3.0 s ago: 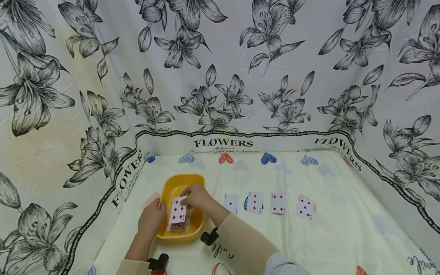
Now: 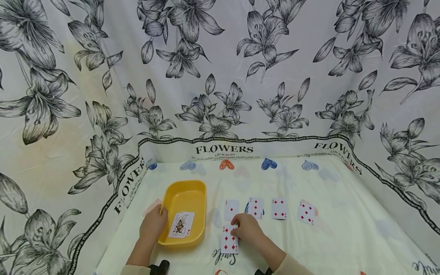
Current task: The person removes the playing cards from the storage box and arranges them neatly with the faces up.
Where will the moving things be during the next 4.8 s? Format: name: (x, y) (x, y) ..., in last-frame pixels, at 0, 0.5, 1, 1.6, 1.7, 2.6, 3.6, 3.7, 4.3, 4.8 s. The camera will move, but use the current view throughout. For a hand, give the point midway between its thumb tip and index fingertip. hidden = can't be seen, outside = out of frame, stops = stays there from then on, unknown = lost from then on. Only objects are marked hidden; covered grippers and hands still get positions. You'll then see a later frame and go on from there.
eight of diamonds card: (230, 240) (229, 241) (226, 231) stops
right hand: (227, 232) (228, 234) (224, 227) (209, 202) (205, 200) (178, 208) (172, 218) (173, 218) (175, 222) (176, 223)

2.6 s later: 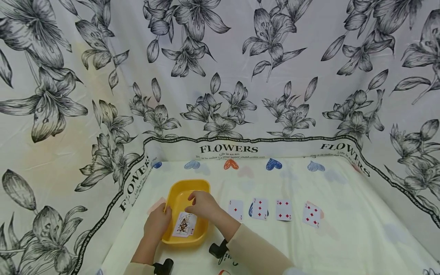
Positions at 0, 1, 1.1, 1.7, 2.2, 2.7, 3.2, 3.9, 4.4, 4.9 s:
joker card: (184, 225) (184, 225) (184, 225) (180, 226) (181, 226) (182, 223) (184, 221) (196, 210) (216, 208) (235, 212)
right hand: (182, 207) (176, 217) (177, 217) (179, 221) (180, 222) (179, 216) (177, 212) (190, 201) (211, 201) (230, 204)

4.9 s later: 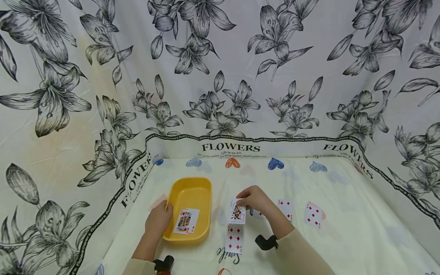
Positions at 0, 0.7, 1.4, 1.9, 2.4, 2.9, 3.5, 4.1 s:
joker card: (237, 212) (253, 224) (260, 235) stops
right hand: (232, 202) (248, 214) (255, 224) (256, 227) (256, 229) (250, 215) (226, 194) (192, 197)

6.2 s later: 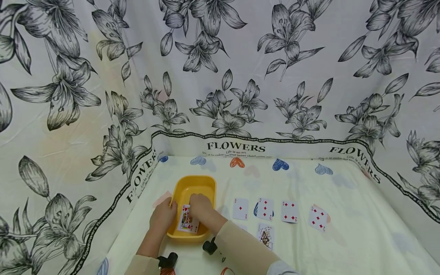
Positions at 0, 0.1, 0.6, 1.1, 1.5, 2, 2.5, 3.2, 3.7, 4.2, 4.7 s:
king of hearts card: (186, 218) (186, 218) (190, 216) (207, 204) (233, 203) (257, 208) (280, 224) (293, 236) stops
right hand: (187, 213) (187, 213) (188, 210) (205, 195) (230, 194) (256, 199) (279, 215) (292, 228) (292, 232) (292, 231) (283, 218)

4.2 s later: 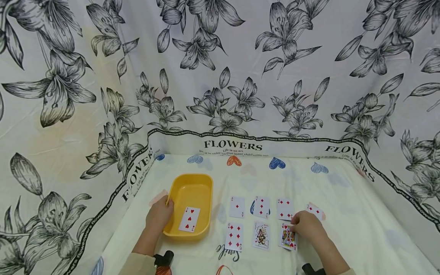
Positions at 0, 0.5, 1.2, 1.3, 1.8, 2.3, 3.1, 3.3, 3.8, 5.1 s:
three of hearts card: (189, 219) (189, 219) (189, 219) (189, 219) (189, 219) (189, 219) (189, 219) (189, 219) (185, 222) (213, 205)
right hand: (288, 229) (280, 216) (245, 194) (239, 192) (214, 188) (193, 196) (178, 215) (180, 219) (182, 221) (204, 199)

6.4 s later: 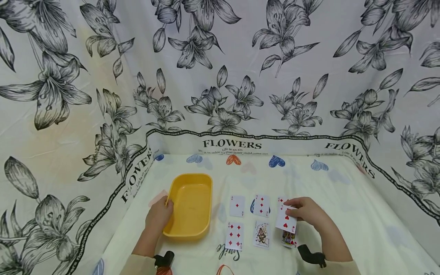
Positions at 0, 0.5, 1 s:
three of hearts card: (287, 218) (304, 228) (318, 239)
right hand: (281, 210) (298, 218) (310, 230)

